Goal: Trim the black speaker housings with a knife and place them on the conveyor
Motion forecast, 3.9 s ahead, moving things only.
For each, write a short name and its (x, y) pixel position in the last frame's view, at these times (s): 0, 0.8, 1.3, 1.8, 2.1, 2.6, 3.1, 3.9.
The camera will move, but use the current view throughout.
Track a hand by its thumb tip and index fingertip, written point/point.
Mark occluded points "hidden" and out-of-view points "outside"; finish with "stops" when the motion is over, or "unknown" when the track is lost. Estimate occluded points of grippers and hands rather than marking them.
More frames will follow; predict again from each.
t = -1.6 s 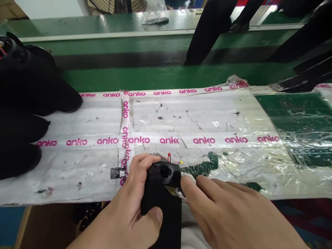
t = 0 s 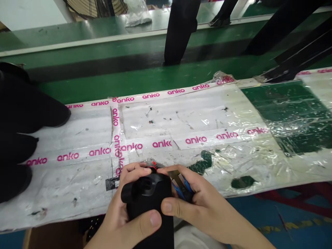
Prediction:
black speaker housing with strap and wires: (151, 213) outside outside (142, 236) outside outside outside (165, 248)
blue utility knife: (183, 188) (213, 214) (213, 237) (204, 243) (198, 231) (210, 233) outside (219, 219)
right hand: (159, 208)/(154, 176) outside/(167, 190) outside/(169, 201) outside/(162, 195) outside/(169, 199) outside/(173, 189) (200, 245)/(174, 189) (195, 208)/(180, 186)

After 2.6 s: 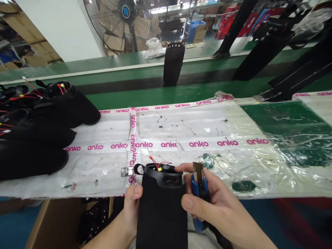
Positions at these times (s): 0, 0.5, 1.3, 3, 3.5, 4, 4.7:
black speaker housing with strap and wires: (162, 211) (164, 206) (168, 206) (169, 176) (168, 175) (172, 177) (173, 182)
blue utility knife: (200, 192) (209, 199) (208, 188) (201, 176) (202, 176) (203, 176) (196, 176)
right hand: (181, 191)/(176, 171) (188, 179)/(177, 170) (189, 173)/(182, 170) (201, 177)/(185, 168) unknown

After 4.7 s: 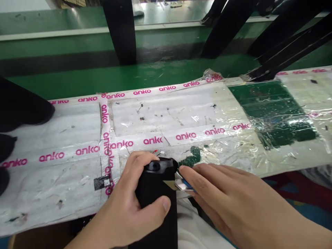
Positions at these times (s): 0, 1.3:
black speaker housing with strap and wires: (157, 201) (156, 193)

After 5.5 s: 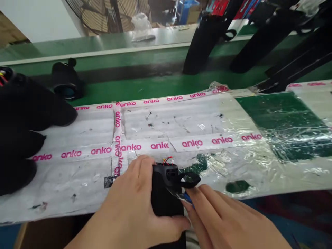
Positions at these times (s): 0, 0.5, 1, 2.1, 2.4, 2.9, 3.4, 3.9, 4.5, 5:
black speaker housing with strap and wires: (168, 204) (167, 201) (165, 199) (166, 202) (166, 200) (165, 200) (169, 202) (140, 211) (150, 207) (151, 201)
blue utility knife: (188, 199) (188, 197) (188, 195) (191, 202) (190, 202) (189, 202) (186, 191) (199, 198) (177, 191) (178, 192)
left hand: (170, 212)/(162, 181) (169, 210)/(170, 166) (164, 211)/(170, 175) (166, 208)/(169, 175) (168, 208)/(169, 174) (166, 207)/(167, 174) (170, 202)/(173, 170) (139, 196)/(139, 154) (148, 208)/(159, 163) (148, 204)/(162, 161)

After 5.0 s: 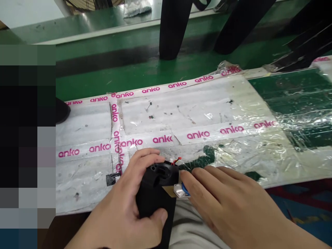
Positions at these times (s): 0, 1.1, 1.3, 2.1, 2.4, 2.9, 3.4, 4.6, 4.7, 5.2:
black speaker housing with strap and wires: (157, 204) (158, 201) (158, 201) (148, 209) (152, 207) (154, 204) (154, 212) (179, 208) (178, 205) (179, 194)
blue utility knife: (185, 190) (181, 189) (180, 188) (209, 186) (182, 189) (191, 187) (185, 176) (205, 196) (203, 193) (212, 186)
left hand: (153, 204)/(166, 160) (155, 204)/(166, 160) (157, 205)/(168, 162) (150, 199)/(159, 161) (152, 200)/(161, 161) (153, 203)/(164, 160) (154, 195)/(162, 161) (174, 204)/(171, 163) (170, 203)/(170, 160) (172, 197)/(170, 152)
right hand: (198, 188)/(181, 178) (203, 194)/(180, 179) (205, 195)/(181, 181) (205, 188)/(194, 177) (201, 190)/(180, 177) (204, 191)/(185, 181) (205, 187)/(194, 191) (214, 195)/(198, 182) (217, 197)/(197, 182) (201, 187)/(188, 168)

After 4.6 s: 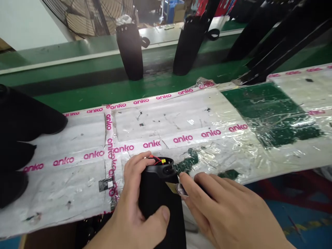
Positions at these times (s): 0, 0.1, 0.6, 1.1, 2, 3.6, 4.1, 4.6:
black speaker housing with strap and wires: (162, 202) (160, 199) (161, 189) (159, 185) (134, 197) hidden hidden hidden
blue utility knife: (185, 190) (184, 188) (191, 181) (191, 175) (159, 182) hidden hidden (193, 162)
black speaker housing with strap and wires: (130, 52) (130, 52) (130, 52) (130, 52) (130, 52) (109, 54) (133, 130) (133, 198)
left hand: (160, 201)/(154, 162) (156, 201)/(153, 159) (158, 195)/(154, 152) (171, 201)/(155, 155) (113, 173)/(116, 159) (110, 39)/(101, 34) (132, 98)/(100, 69) (120, 183)/(123, 129)
right hand: (192, 189)/(178, 178) (196, 191)/(178, 178) (183, 185)/(171, 168) (201, 183)/(178, 168) (161, 180)/(153, 172) unknown

